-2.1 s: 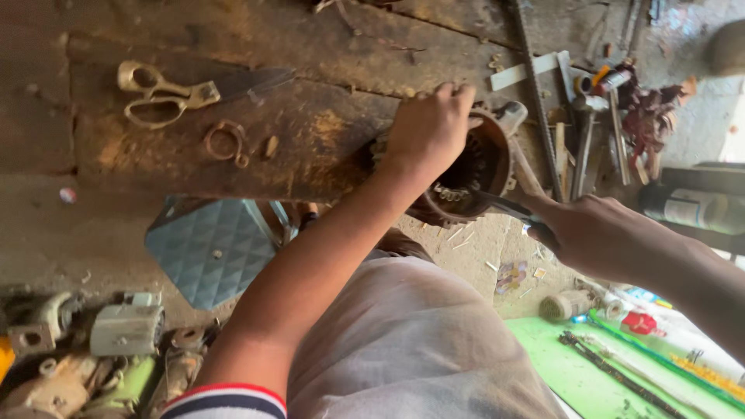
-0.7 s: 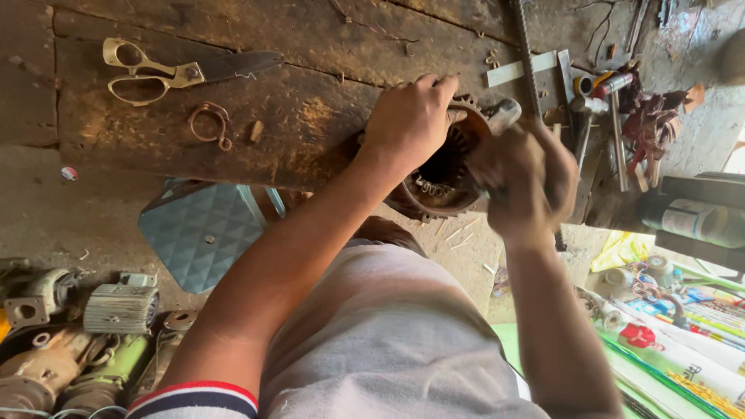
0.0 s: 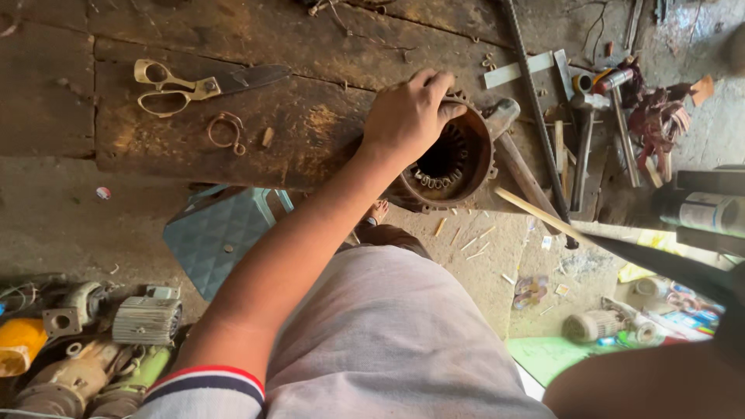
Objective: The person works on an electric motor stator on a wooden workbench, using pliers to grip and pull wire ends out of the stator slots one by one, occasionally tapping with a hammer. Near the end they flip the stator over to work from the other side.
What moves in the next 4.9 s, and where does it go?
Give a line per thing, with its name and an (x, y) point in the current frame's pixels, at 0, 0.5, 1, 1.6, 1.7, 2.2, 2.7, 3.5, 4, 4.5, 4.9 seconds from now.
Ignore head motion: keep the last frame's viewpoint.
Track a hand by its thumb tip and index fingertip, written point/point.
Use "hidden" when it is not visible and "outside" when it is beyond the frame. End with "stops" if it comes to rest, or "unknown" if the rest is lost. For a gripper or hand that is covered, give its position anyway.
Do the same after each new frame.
green-handled long-nose pliers: (566, 220) (617, 250) (503, 193) (485, 197) (480, 195) (456, 143) (712, 296) (477, 202) (462, 143) (676, 280) (530, 228)
thin wooden slot wedge: hidden (437, 190) (353, 208) (255, 228) stops
thin wooden slot wedge: hidden hidden hidden hidden hidden hidden hidden hidden (456, 168) (600, 248) hidden
left hand: (464, 107)/(449, 83) (431, 193)/(424, 194) (371, 144)/(368, 116) (447, 218)/(460, 175) (446, 218)/(458, 176) (451, 217)/(449, 131) (448, 225)/(473, 135) (439, 231)/(449, 181) (442, 227)/(447, 146) (439, 234)/(462, 153) (425, 192)/(398, 176)

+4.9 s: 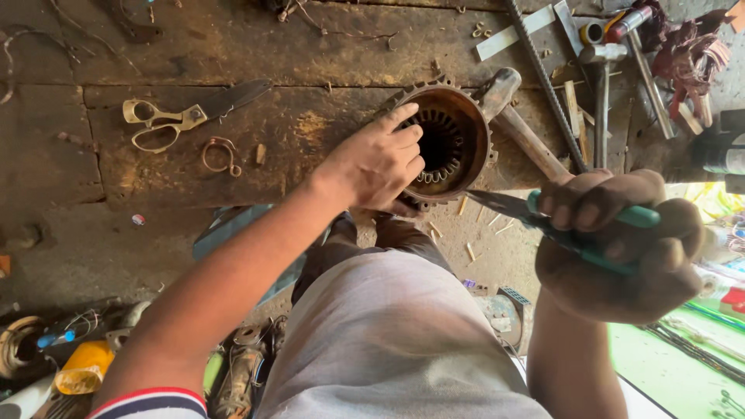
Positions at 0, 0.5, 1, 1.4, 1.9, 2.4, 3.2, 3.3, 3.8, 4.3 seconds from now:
green-handled long-nose pliers: (538, 212) (489, 180) (474, 184) (572, 201) outside (487, 188) (469, 195) (471, 194) (471, 195) (487, 200)
rusty electric motor stator: (433, 142) (428, 142) (426, 142) (412, 142) (428, 143) stops
left hand: (425, 182)/(396, 168) (443, 215)/(442, 157) (450, 214)/(443, 158) (452, 211)/(436, 140) (448, 214)/(443, 137) (438, 216)/(449, 165) (432, 214)/(449, 169) (432, 215)/(450, 169) stops
right hand: (682, 249)/(631, 245) (583, 198)/(556, 208) (542, 176)/(515, 190) (429, 72)/(436, 106) outside/(743, 209) (566, 211)/(539, 215) (552, 229)/(525, 231) (563, 233)/(530, 236) (564, 230)/(533, 240) (601, 231)/(560, 242)

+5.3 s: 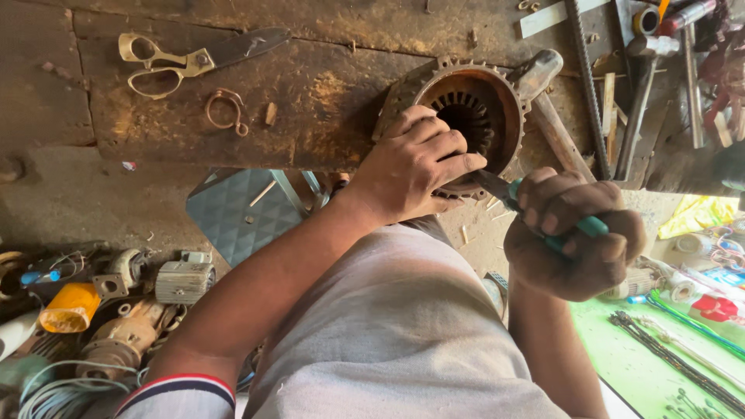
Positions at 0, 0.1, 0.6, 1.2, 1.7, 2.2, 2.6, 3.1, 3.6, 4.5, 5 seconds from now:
green-handled long-nose pliers: (512, 193) (505, 190) (479, 115) (669, 263) (612, 225) (613, 204) (561, 179) (586, 176) (568, 189) (591, 153) (589, 158)
rusty electric motor stator: (461, 126) (460, 126) (449, 128) (462, 130) (467, 130) (467, 130) (467, 130) (430, 104) (447, 120) (463, 126) (458, 128)
left hand: (455, 207)/(481, 162) (454, 207)/(481, 162) (457, 201)/(467, 117) (456, 215)/(466, 128) (493, 233)/(494, 163) (521, 215)/(501, 211) (500, 164)/(481, 157) (407, 84)/(387, 43) (472, 45)/(436, 41) (508, 62)/(463, 52) (510, 65)/(465, 49)
right hand: (615, 244)/(578, 244) (599, 240)/(566, 241) (499, 17)/(493, 66) outside outside/(711, 273) (637, 189)/(689, 160) (562, 191)/(561, 148) (580, 191)/(584, 164) (569, 207)/(563, 179) (613, 166)/(600, 157) (631, 180)/(601, 144)

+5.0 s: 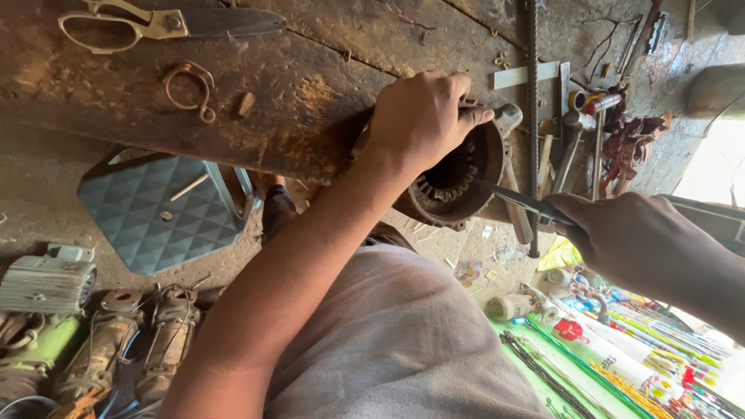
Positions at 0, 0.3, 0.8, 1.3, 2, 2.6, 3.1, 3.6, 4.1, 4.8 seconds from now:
green-handled long-nose pliers: (540, 209) (538, 205) (536, 210) (539, 209) (519, 196) (521, 231) (528, 232) (521, 235) (540, 227) (534, 221)
left hand: (493, 118)/(455, 94) (492, 119)/(454, 97) (494, 116)/(454, 105) (491, 117)/(458, 99) (497, 118)/(461, 100) (509, 123)/(477, 103) (508, 120)/(474, 105) (479, 114)/(466, 100) (498, 121)/(462, 100) (502, 122)/(472, 96)
right hand: (573, 233)/(549, 198) (571, 221)/(538, 187) (549, 226)/(539, 209) (557, 229)/(546, 224) (568, 224)/(533, 181) (510, 246)/(523, 262) (523, 248)/(538, 254) (515, 251)/(523, 240) (548, 245)/(549, 243) (544, 239)/(537, 248)

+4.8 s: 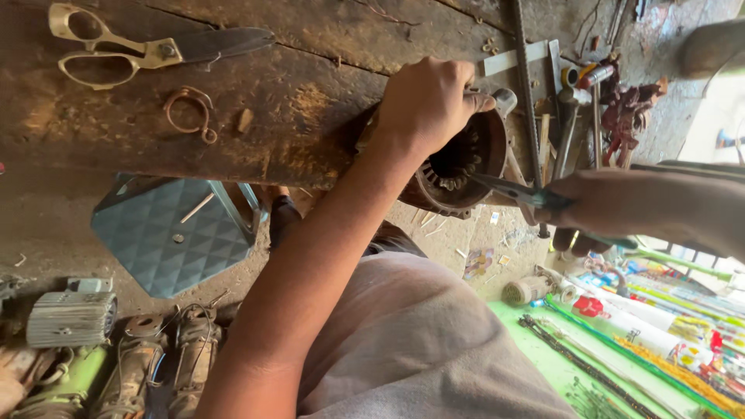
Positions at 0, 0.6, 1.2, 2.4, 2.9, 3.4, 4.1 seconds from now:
green-handled long-nose pliers: (538, 199) (526, 223) (495, 269) (504, 193) (519, 180) (523, 187) (518, 218)
rusty electric motor stator: (449, 156) (448, 157) (435, 149) (415, 127) (433, 138) (443, 146) (447, 154)
tan slot insulation strip: hidden (454, 173) (510, 195) hidden hidden hidden hidden
left hand: (494, 104)/(462, 83) (498, 105)/(465, 86) (475, 103)/(447, 92) (440, 74)/(408, 53) (457, 83)/(422, 69) (467, 91)/(437, 74) (454, 85)/(451, 75)
right hand: (549, 216)/(543, 225) (531, 243)/(537, 247) (492, 281)/(498, 263) (519, 209)/(504, 191) (526, 195)/(532, 207) (539, 197)/(536, 212) (512, 235)/(513, 221)

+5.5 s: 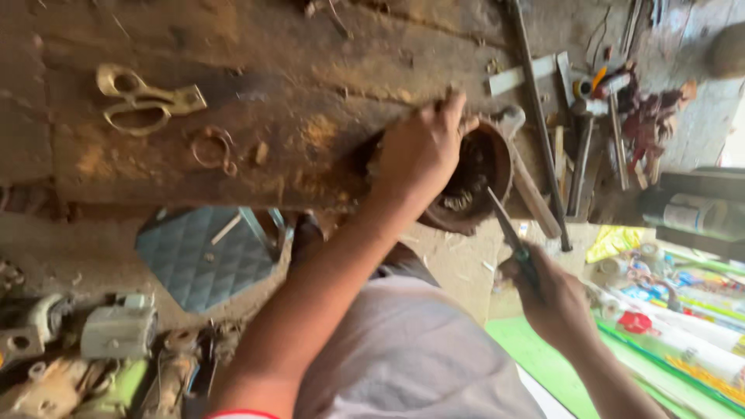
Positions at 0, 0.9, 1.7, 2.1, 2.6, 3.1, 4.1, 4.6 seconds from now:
green-handled long-nose pliers: (519, 251) (510, 241) (493, 248) (631, 305) (504, 270) (540, 232) (547, 186) (553, 191)
rusty electric motor stator: (456, 172) (459, 172) (458, 176) (453, 173) (430, 164) (427, 153) (447, 160) (451, 166)
tan slot insulation strip: hidden hidden (476, 198) (648, 191) hidden hidden hidden hidden
left hand: (462, 117)/(456, 93) (475, 117)/(471, 100) (474, 124)/(468, 108) (473, 117)/(462, 102) (436, 103)/(433, 96) (409, 105)/(386, 105) (483, 109)/(434, 100) (487, 116)/(443, 110)
right hand: (515, 270)/(517, 245) (523, 248)/(497, 262) (484, 252)/(492, 254) (588, 300)/(571, 302) (499, 279)/(493, 264) (530, 246)/(526, 224) (563, 193)/(556, 200) (585, 204)/(585, 209)

